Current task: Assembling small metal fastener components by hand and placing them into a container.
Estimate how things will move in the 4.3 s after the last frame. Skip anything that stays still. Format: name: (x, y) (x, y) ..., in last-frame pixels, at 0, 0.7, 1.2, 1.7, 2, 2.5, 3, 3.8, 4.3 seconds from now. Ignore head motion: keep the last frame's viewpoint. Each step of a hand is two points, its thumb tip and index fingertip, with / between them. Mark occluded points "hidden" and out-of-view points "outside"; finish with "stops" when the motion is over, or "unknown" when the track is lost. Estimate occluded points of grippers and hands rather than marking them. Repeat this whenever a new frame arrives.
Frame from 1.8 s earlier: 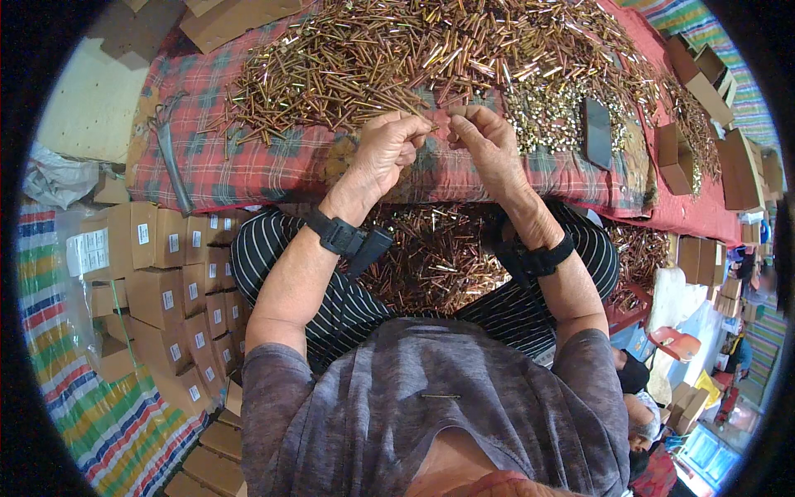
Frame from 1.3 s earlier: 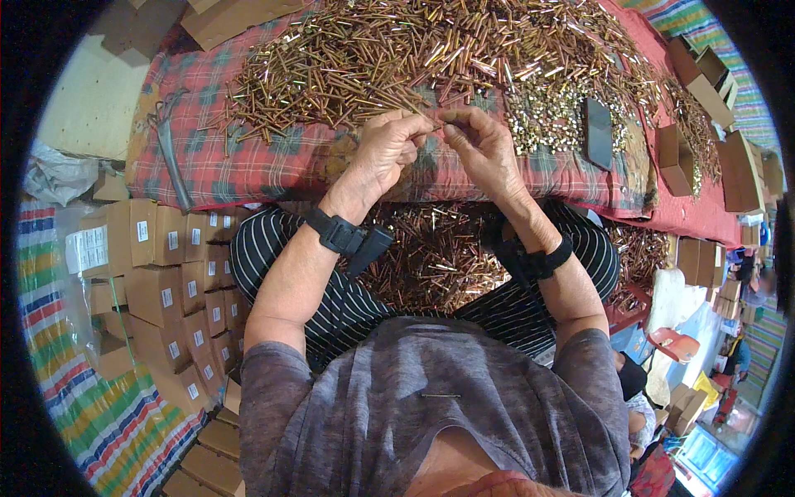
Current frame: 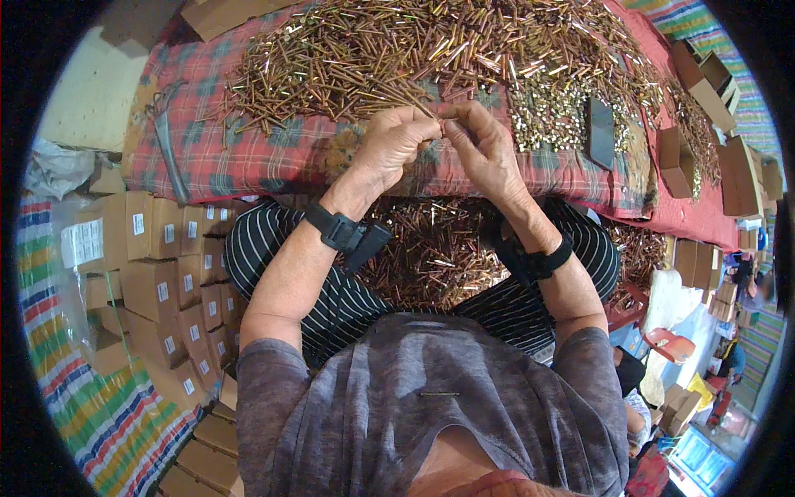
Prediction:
brass-colored sleeve anchor bolt: hidden hidden hidden hidden (400, 108) (442, 118) (449, 130) (440, 117) (421, 119)
left hand: (435, 128)/(428, 131) (431, 130)/(426, 133) (430, 132)/(425, 137) (410, 130)/(392, 128) (410, 121)/(396, 121) (431, 120)/(439, 117) (448, 125)/(450, 127) (435, 115)/(432, 120) (416, 110)/(414, 116)
right hand: (449, 128)/(449, 118) (442, 129)/(445, 127) (440, 121)/(448, 147) (465, 103)/(463, 93) (467, 109)/(465, 97) (463, 131)/(460, 114) (484, 123)/(488, 119) (483, 116)/(485, 109) (442, 136)/(446, 124)

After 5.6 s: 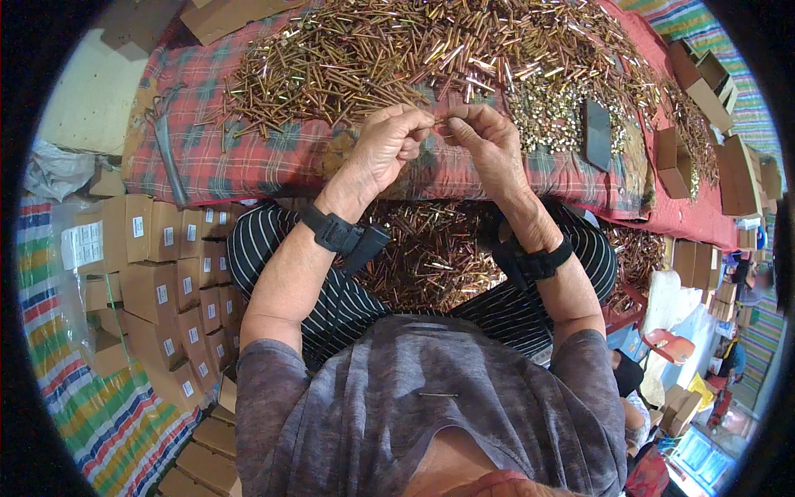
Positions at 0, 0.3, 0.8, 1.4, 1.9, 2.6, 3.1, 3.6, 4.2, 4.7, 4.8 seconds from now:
brass-colored sleeve anchor bolt: (435, 122) (435, 125) (442, 128) (437, 208) hidden hidden hidden hidden hidden hidden hidden
brass-colored sleeve anchor bolt: hidden hidden hidden hidden hidden (398, 118) (431, 114) (447, 119) (436, 122) (441, 122) (443, 124)
brass-colored metal sleeve: hidden hidden hidden hidden hidden (478, 83) (462, 104) (457, 118) hidden hidden hidden
left hand: (427, 119)/(423, 124) (427, 122)/(428, 124) (436, 127)/(433, 130) (430, 165)/(425, 160) (413, 147)/(399, 150) (412, 131)/(403, 118) (430, 118)/(427, 122) (440, 122)/(443, 122) (431, 124)/(434, 124) stops
right hand: (454, 120)/(448, 116) (450, 125)/(445, 120) (453, 118)/(449, 133) (455, 112)/(462, 136) (431, 125)/(434, 117) (487, 96)/(486, 89) (474, 98)/(480, 90) (474, 112)/(477, 109) (504, 118)/(503, 109) (455, 121)/(451, 114) (452, 125)/(448, 117)

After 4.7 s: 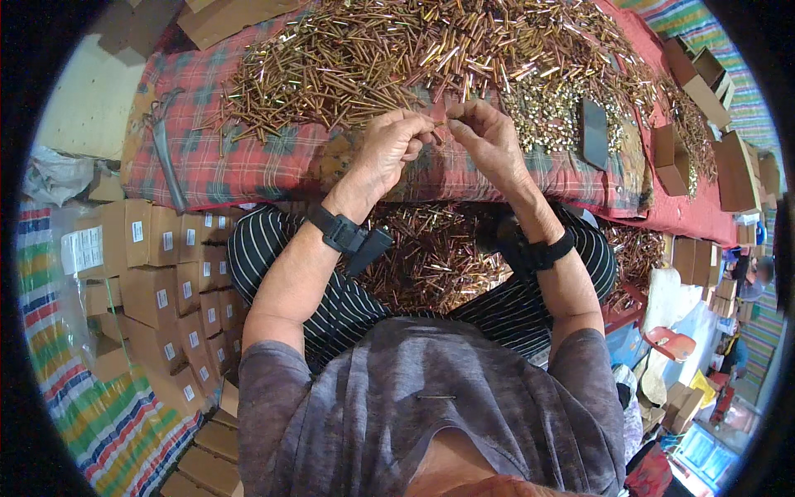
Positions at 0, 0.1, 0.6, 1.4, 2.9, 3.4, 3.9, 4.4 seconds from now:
left hand: (427, 123)/(428, 125) (429, 125)/(429, 126) (431, 130)/(431, 130) (445, 144)/(436, 134) (428, 129)/(434, 130) (419, 126)/(425, 125) (422, 119)/(428, 118) (429, 125)/(432, 127)
right hand: (451, 122)/(448, 116) (448, 126)/(445, 118) (444, 127)/(449, 134) (462, 102)/(474, 96) (486, 124)/(484, 116) (512, 120)/(513, 114) (450, 118)/(446, 117) (447, 118)/(449, 131)

